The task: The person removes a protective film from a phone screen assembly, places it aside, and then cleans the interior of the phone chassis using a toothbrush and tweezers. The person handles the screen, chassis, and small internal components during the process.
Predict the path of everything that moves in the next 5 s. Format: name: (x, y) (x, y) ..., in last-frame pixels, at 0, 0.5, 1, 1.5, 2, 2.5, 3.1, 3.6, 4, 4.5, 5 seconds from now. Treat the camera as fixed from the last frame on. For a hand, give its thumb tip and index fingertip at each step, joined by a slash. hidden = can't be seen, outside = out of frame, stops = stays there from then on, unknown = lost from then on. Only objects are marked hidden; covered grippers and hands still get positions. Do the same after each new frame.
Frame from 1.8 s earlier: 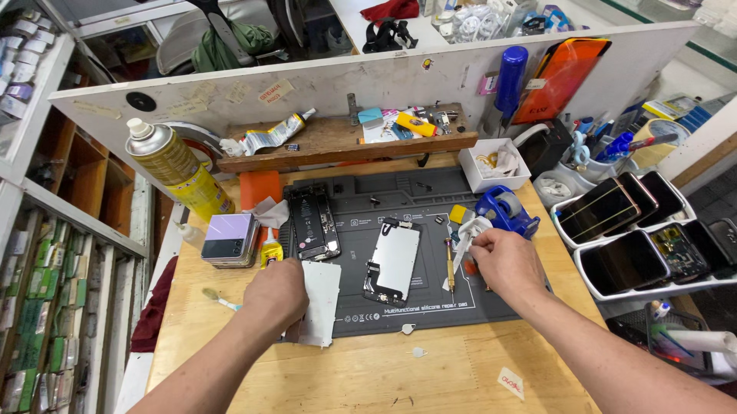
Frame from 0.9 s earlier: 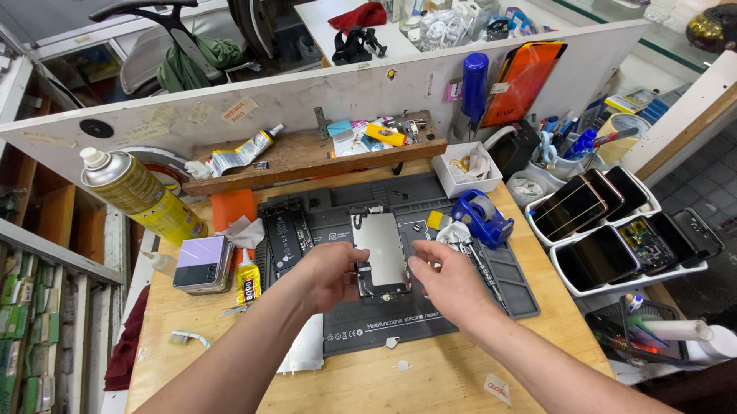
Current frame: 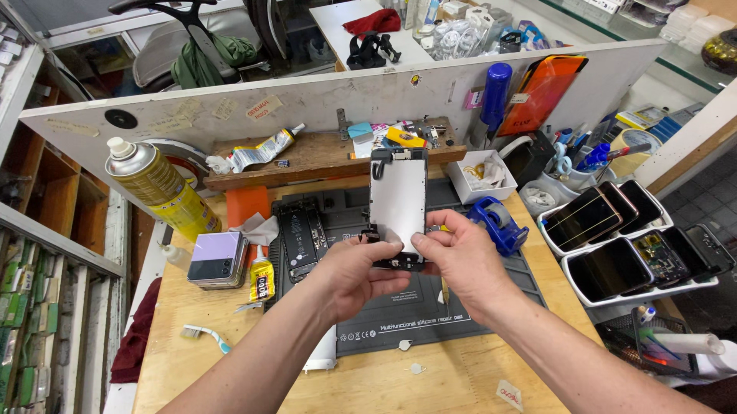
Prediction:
phone screen assembly with silver back: (398, 207) (417, 204) (438, 204) (436, 208) (430, 212) (434, 217) (392, 240) (392, 270) stops
left hand: (399, 241)/(400, 243) (395, 243)/(389, 238) (387, 237)/(385, 227) (385, 232)/(384, 228) (390, 237)/(387, 229) (403, 248)/(379, 222) (353, 217)/(350, 186) (360, 229)/(364, 213) stops
right hand: (415, 237)/(415, 227) (426, 233)/(427, 224) (430, 235)/(431, 222) (427, 236)/(424, 227) (429, 237)/(428, 230) (416, 246)/(416, 242) (466, 223)/(443, 232) (406, 260)/(403, 236) stops

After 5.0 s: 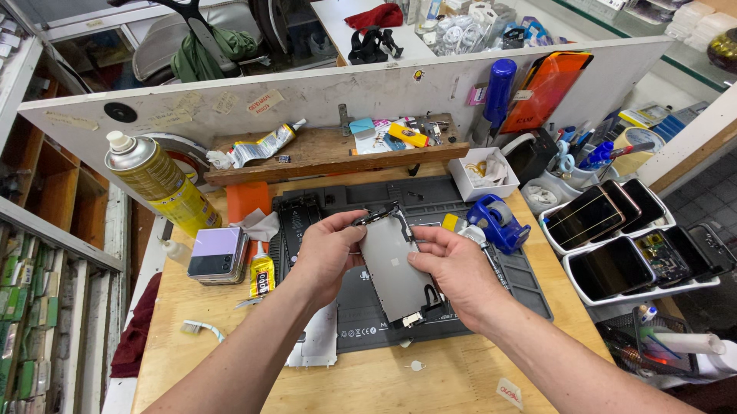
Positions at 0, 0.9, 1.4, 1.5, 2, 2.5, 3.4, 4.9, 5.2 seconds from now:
phone screen assembly with silver back: (398, 266) (401, 264) (400, 264) (398, 264) (399, 265) (398, 266) (395, 267) (414, 267) (415, 275)
left hand: (364, 225)/(370, 212) (364, 225)/(372, 215) (364, 226)/(370, 215) (363, 226)/(370, 216) (363, 226)/(370, 215) (365, 230)/(370, 218) (360, 229)/(366, 217) (377, 233)/(383, 235) (388, 244)/(395, 248)
right hand: (411, 255)/(406, 234) (413, 254)/(407, 232) (411, 254)/(406, 233) (410, 256)/(405, 234) (410, 255)/(405, 234) (410, 258)/(406, 237) (407, 257)/(401, 235) (417, 231)/(409, 224) (416, 243)/(409, 234)

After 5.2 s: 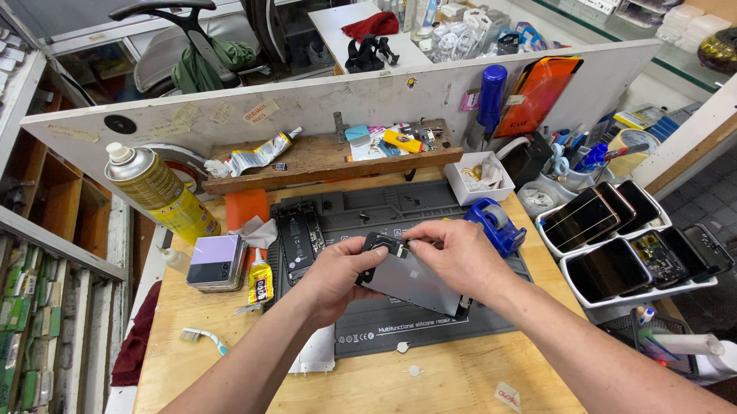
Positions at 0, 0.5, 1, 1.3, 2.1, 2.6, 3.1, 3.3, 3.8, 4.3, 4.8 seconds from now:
phone screen assembly with silver back: (412, 278) (402, 223) (403, 211) (404, 218) (388, 247) (383, 268) (397, 262) (405, 258) (415, 259) (391, 285) (403, 251)
left hand: (383, 247)/(391, 251) (369, 240)/(371, 232) (381, 235)/(388, 233) (386, 241)/(391, 237) (372, 235)/(375, 235) (365, 258)/(368, 252) (382, 255)/(385, 250) (390, 251)/(394, 247) (400, 251)/(404, 247) (381, 280)/(367, 272) (402, 214)/(399, 198)
right hand: (413, 245)/(406, 236) (440, 229)/(432, 240) (424, 232)/(417, 222) (417, 252)/(417, 222) (412, 280)/(403, 250) (408, 293)/(403, 282) (424, 276)/(419, 279) (433, 273)/(427, 274) (443, 268)/(440, 257) (414, 281)/(411, 276) (420, 242)/(425, 236)

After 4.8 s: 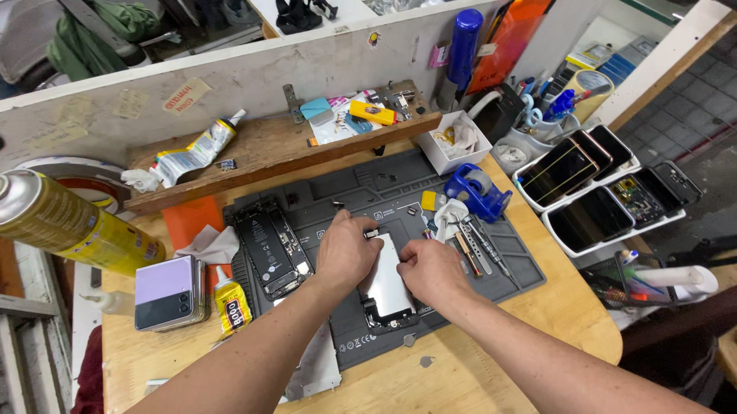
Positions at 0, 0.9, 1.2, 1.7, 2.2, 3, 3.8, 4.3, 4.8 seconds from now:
phone screen assembly with silver back: (386, 279) (390, 324) (392, 324) (387, 329) (386, 328) (385, 327) (401, 330) stops
open phone chassis with black battery: (273, 248) (273, 248) (273, 248) (273, 248) (273, 248) (273, 248) (273, 248) (283, 293) (279, 294)
thin metal shield plate: (312, 356) (312, 356) (312, 356) (312, 356) (312, 356) (312, 356) (312, 356) (312, 356) outside
left hand: (378, 244)/(373, 227) (366, 287)/(359, 278) (373, 282)/(360, 273) (363, 277)/(357, 275) (353, 273)/(353, 272) (359, 315)/(352, 311) (262, 307)/(258, 305) (283, 291)/(242, 285) (301, 343)/(280, 338)
right hand: (401, 268)/(404, 260) (408, 316)/(412, 304) (406, 316)/(411, 304) (391, 302)/(378, 278) (386, 303)/(375, 279) (399, 309)/(413, 272) (411, 280)/(408, 273) (416, 296)/(408, 288) (332, 375)/(332, 364)

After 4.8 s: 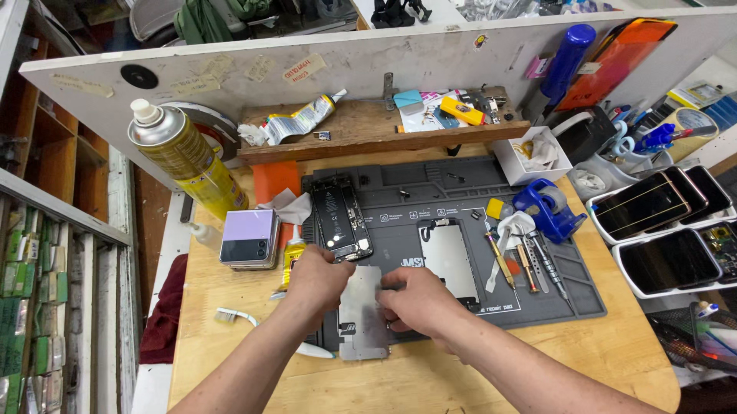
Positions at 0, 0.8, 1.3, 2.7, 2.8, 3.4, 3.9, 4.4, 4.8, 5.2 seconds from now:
open phone chassis with black battery: (340, 220) (343, 222) (342, 219) (381, 243) (383, 243) (359, 273) (362, 284) (362, 284) (366, 292) (366, 292)
thin metal shield plate: (362, 312) (555, 262) (543, 264) (564, 277) stops
left hand: (353, 266)/(333, 260) (342, 220)/(314, 199) (350, 219)/(308, 205) (372, 225)/(379, 220) (374, 224)/(381, 221) (359, 233)/(364, 235) (362, 261)/(361, 252) (357, 257)/(336, 231) (360, 194)/(352, 170) (389, 191)/(382, 176)
right hand: (379, 298)/(377, 292) (560, 237)/(564, 227) (549, 254)/(561, 242) (413, 221)/(396, 226) (415, 221)/(398, 226) (503, 223)/(506, 222) (477, 252)/(477, 252) (473, 250)/(473, 250) (474, 246)/(471, 245) (463, 222)/(455, 222)

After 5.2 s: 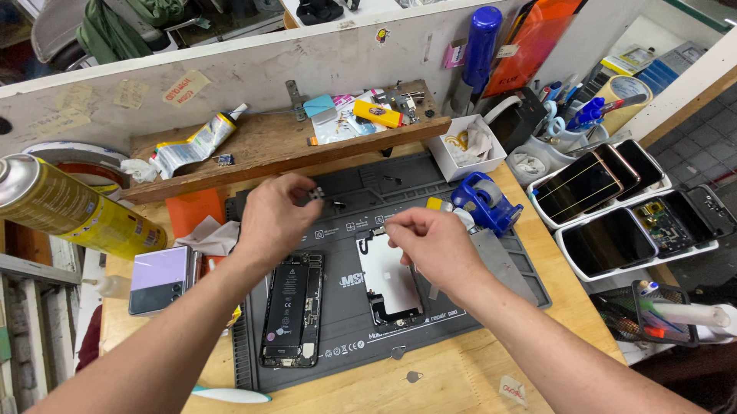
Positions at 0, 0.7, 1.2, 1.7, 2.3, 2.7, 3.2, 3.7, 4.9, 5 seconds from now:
open phone chassis with black battery: (293, 309) (293, 309) (293, 309) (293, 309) (293, 309) (293, 309) (293, 309) (294, 314) (226, 320) (179, 353)
small dual camera module: (316, 194) (337, 221) (330, 221) (330, 228) hidden hidden hidden hidden hidden hidden
left hand: (315, 203)/(307, 188) (336, 237)/(339, 207) (327, 241)/(333, 205) (331, 247)/(329, 224) (289, 189)/(270, 181) (285, 191)/(264, 186) (284, 249)/(286, 252) (291, 300)/(272, 279) (217, 286)/(236, 277) (169, 311)/(193, 302)
right hand: (389, 230)/(384, 229) (355, 222)/(349, 213) (346, 226)/(346, 213) (353, 237)/(353, 217) (414, 273)/(411, 258) (425, 266)/(419, 256) (428, 249)/(427, 247) (365, 287)/(365, 290) (301, 296)/(310, 301) (273, 337)/(279, 336)

